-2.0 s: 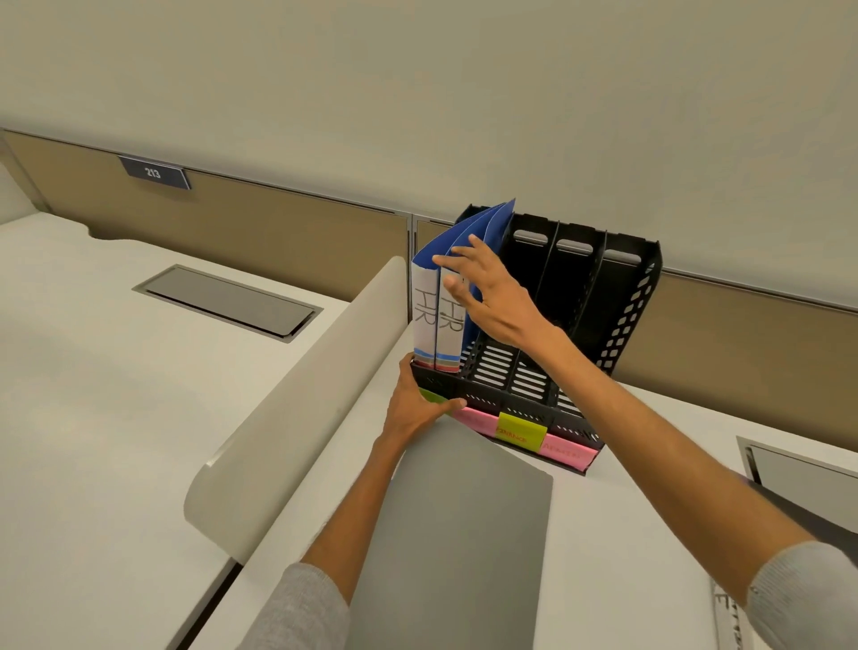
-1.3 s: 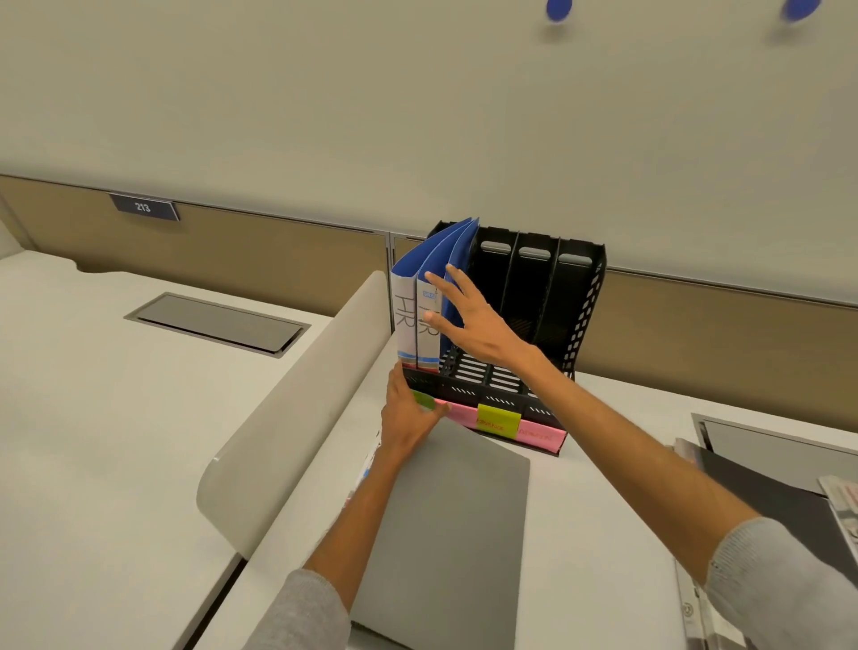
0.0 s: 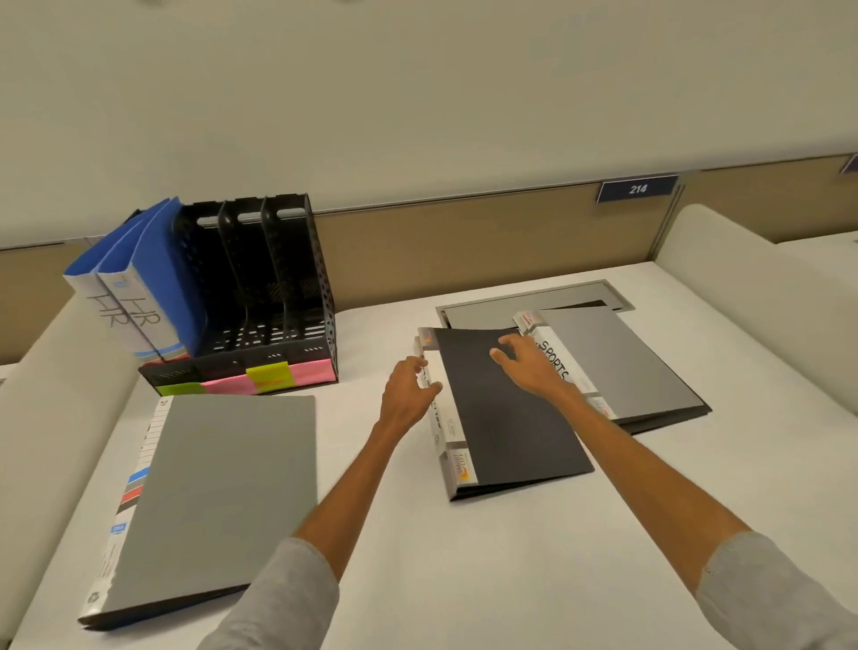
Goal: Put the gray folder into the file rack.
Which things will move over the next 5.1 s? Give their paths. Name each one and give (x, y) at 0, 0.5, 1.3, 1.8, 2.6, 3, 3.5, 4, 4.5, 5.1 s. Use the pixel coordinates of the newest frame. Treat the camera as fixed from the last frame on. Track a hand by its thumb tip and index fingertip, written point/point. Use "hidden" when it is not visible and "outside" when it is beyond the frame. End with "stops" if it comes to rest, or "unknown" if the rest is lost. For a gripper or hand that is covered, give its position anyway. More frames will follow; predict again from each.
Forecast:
gray SPORTS folder: (614, 362) (614, 362) (612, 359) (597, 336) (493, 268) (377, 265) (208, 259) (167, 259) (188, 262) (198, 266)
left hand: (443, 383)/(426, 364) (538, 382)/(524, 366) (601, 399)/(567, 393) (590, 376)/(561, 358) (484, 340)/(461, 311) (390, 350)/(367, 327) (248, 348)/(218, 332) (195, 335)/(167, 316) (206, 329)/(186, 317) (213, 336)/(197, 321)
right hand: (492, 351)/(499, 342) (594, 360)/(598, 353) (610, 393)/(616, 380) (594, 357)/(602, 350) (479, 172)/(490, 134) (338, 165)/(336, 153) (117, 137)/(109, 132) (82, 154)/(75, 151) (121, 194)/(109, 180) (126, 211)/(110, 190)

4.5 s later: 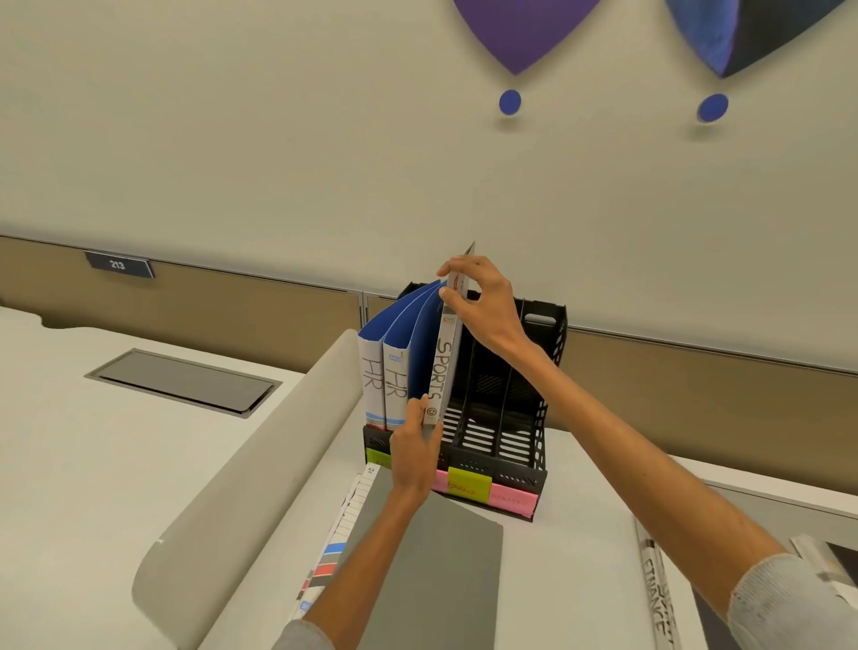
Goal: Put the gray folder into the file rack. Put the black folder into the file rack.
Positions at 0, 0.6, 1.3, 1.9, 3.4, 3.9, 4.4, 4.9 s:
gray SPORTS folder: (448, 348) (448, 350) (438, 376) (428, 370) stops
black SPORTS folder: outside outside outside outside outside outside outside (817, 540)
left hand: (444, 423)/(430, 402) (440, 425)/(428, 401) (434, 433)/(420, 412) (479, 474)/(464, 452) outside outside outside outside
right hand: (444, 288)/(440, 274) (439, 302)/(436, 282) (436, 357)/(429, 332) (540, 393)/(533, 381) outside outside outside outside

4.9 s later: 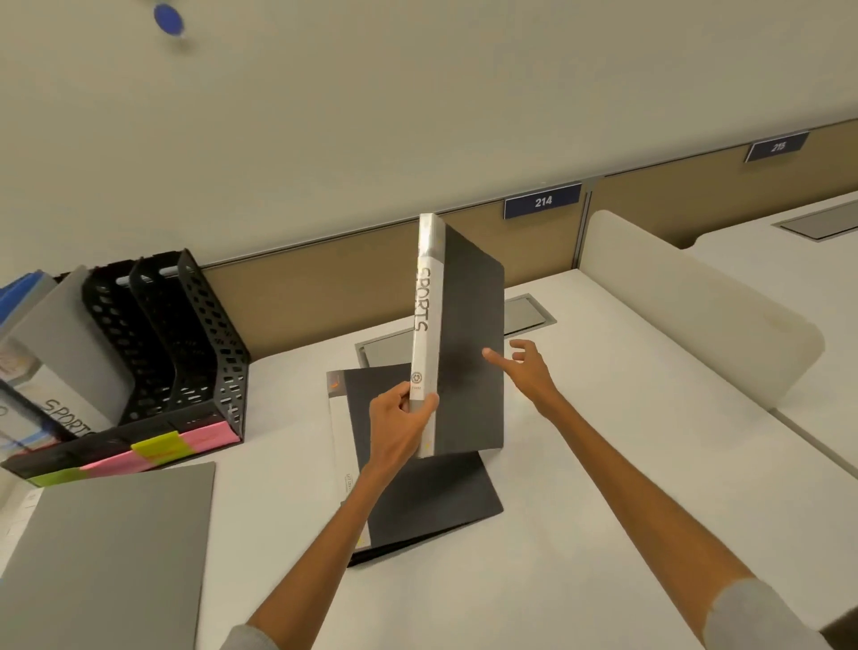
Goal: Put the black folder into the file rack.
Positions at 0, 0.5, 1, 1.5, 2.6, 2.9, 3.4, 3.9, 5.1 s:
black SPORTS folder: (459, 338) (332, 329) (149, 316) (4, 325) (46, 323) (45, 322) (38, 352) (44, 365) (45, 356)
left hand: (436, 396)/(424, 390) (328, 412)/(312, 420) (185, 422)/(165, 427) (70, 422)/(48, 427) (85, 422)/(77, 435) (80, 425)/(79, 433) (88, 430)/(75, 436) (97, 443)/(67, 443) (229, 444)/(225, 445)
right hand: (486, 351)/(510, 342) (247, 206)/(282, 179) (10, 232)/(22, 183) outside outside outside outside outside (289, 391)/(316, 368)

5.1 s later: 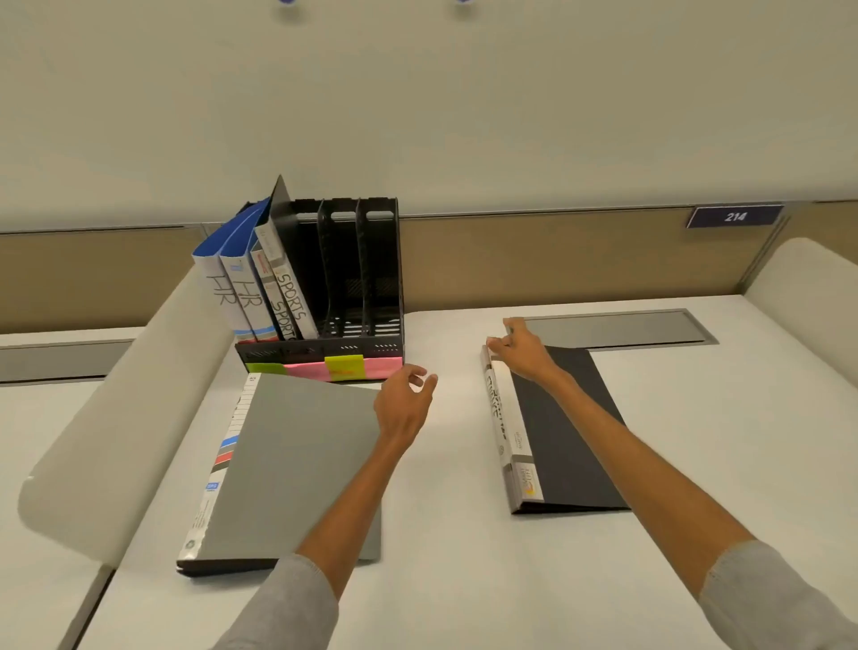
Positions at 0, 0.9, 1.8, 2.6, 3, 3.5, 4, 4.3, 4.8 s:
black FINANCE folder: (556, 429) (555, 425) (568, 399) (553, 345) (492, 314) (373, 277) (310, 242) (320, 246) (325, 236)
left hand: (432, 375)/(425, 375) (533, 444)/(508, 435) (554, 397)/(547, 397) (546, 376)/(539, 360) (491, 363)/(487, 342) (384, 344)/(360, 317) (328, 305)/(304, 281) (332, 298)/(307, 275) (335, 287)/(313, 266)
right hand: (487, 342)/(504, 327) (571, 437)/(603, 419) (583, 415)/(598, 415) (551, 254)/(559, 243) (484, 182)/(487, 175) (332, 139)/(340, 132) (245, 98)/(248, 88) (281, 135)/(282, 127) (293, 143)/(295, 133)

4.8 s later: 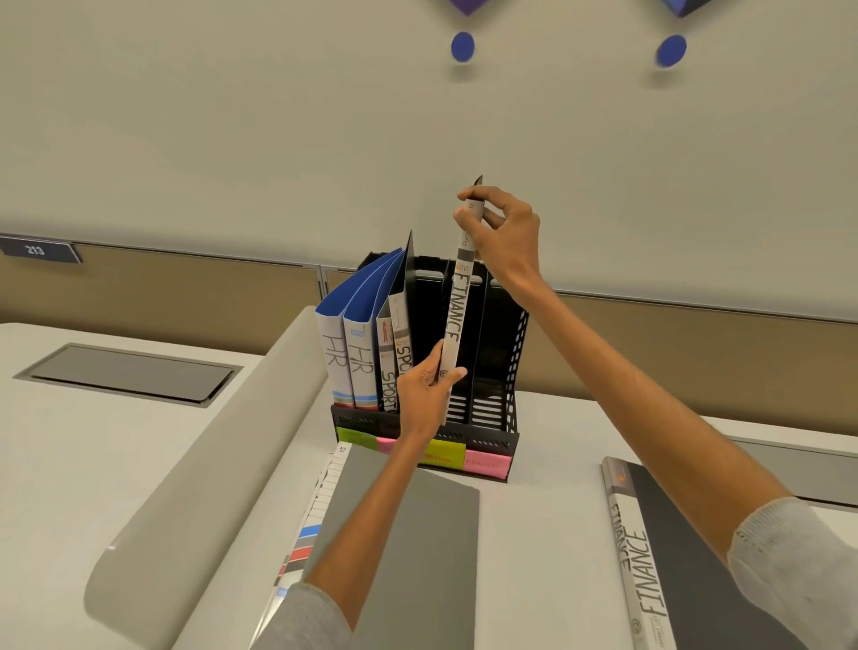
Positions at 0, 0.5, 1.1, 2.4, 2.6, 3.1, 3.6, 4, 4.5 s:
black FINANCE folder: (459, 308) (455, 339) (450, 340) (442, 325) stops
black FINANCE folder: (697, 570) (697, 570) (697, 570) (697, 570) (697, 570) (703, 601) (733, 570) (713, 503) (617, 453)
left hand: (462, 371)/(439, 341) (452, 412)/(438, 393) (443, 434)/(424, 413) (698, 636)/(608, 585) outside/(635, 618) outside/(651, 630) outside/(711, 589) (775, 629)/(720, 559) (655, 597)/(611, 539)
right hand: (460, 212)/(463, 200) (453, 287)/(452, 282) (451, 326)/(465, 282) (689, 557)/(706, 532) (704, 594)/(727, 567) (715, 639)/(726, 589) (744, 583)/(744, 553) (789, 429)/(780, 381) (671, 333)/(661, 304)

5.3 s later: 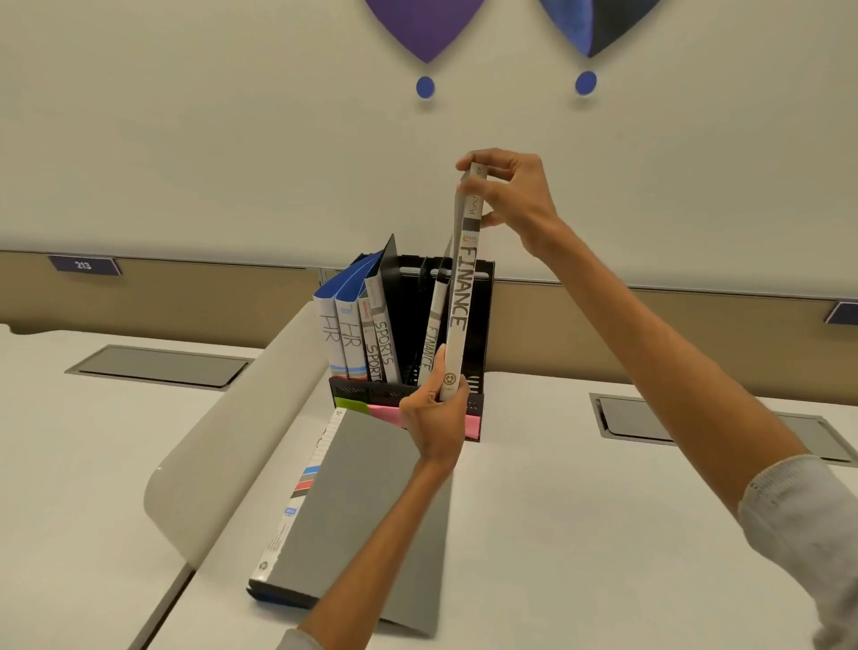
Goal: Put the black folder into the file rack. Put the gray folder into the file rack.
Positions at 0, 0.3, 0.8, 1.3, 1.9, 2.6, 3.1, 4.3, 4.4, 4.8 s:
black FINANCE folder: (464, 284) (429, 271) (421, 281) (414, 276) (412, 301) (418, 326) stops
gray ADMIN folder: (362, 516) (362, 516) (362, 516) (362, 516) (362, 516) (367, 520) (369, 518) (437, 457) (446, 439) (462, 390)
left hand: (460, 384)/(436, 353) (435, 360)/(412, 333) (423, 354)/(415, 334) (420, 343)/(409, 354) (417, 398)/(399, 388) (357, 465)/(331, 436) (342, 511)/(289, 520) (439, 490)/(401, 464) (447, 482)/(408, 455) (473, 462)/(437, 436)
right hand: (464, 188)/(458, 172) (441, 192)/(435, 175) (429, 222)/(427, 211) (418, 213)/(420, 206) (420, 278)/(415, 268) (419, 398)/(425, 381) (400, 518)/(405, 491) (462, 383)/(471, 391) (468, 359)/(472, 366) (483, 250)/(464, 256)

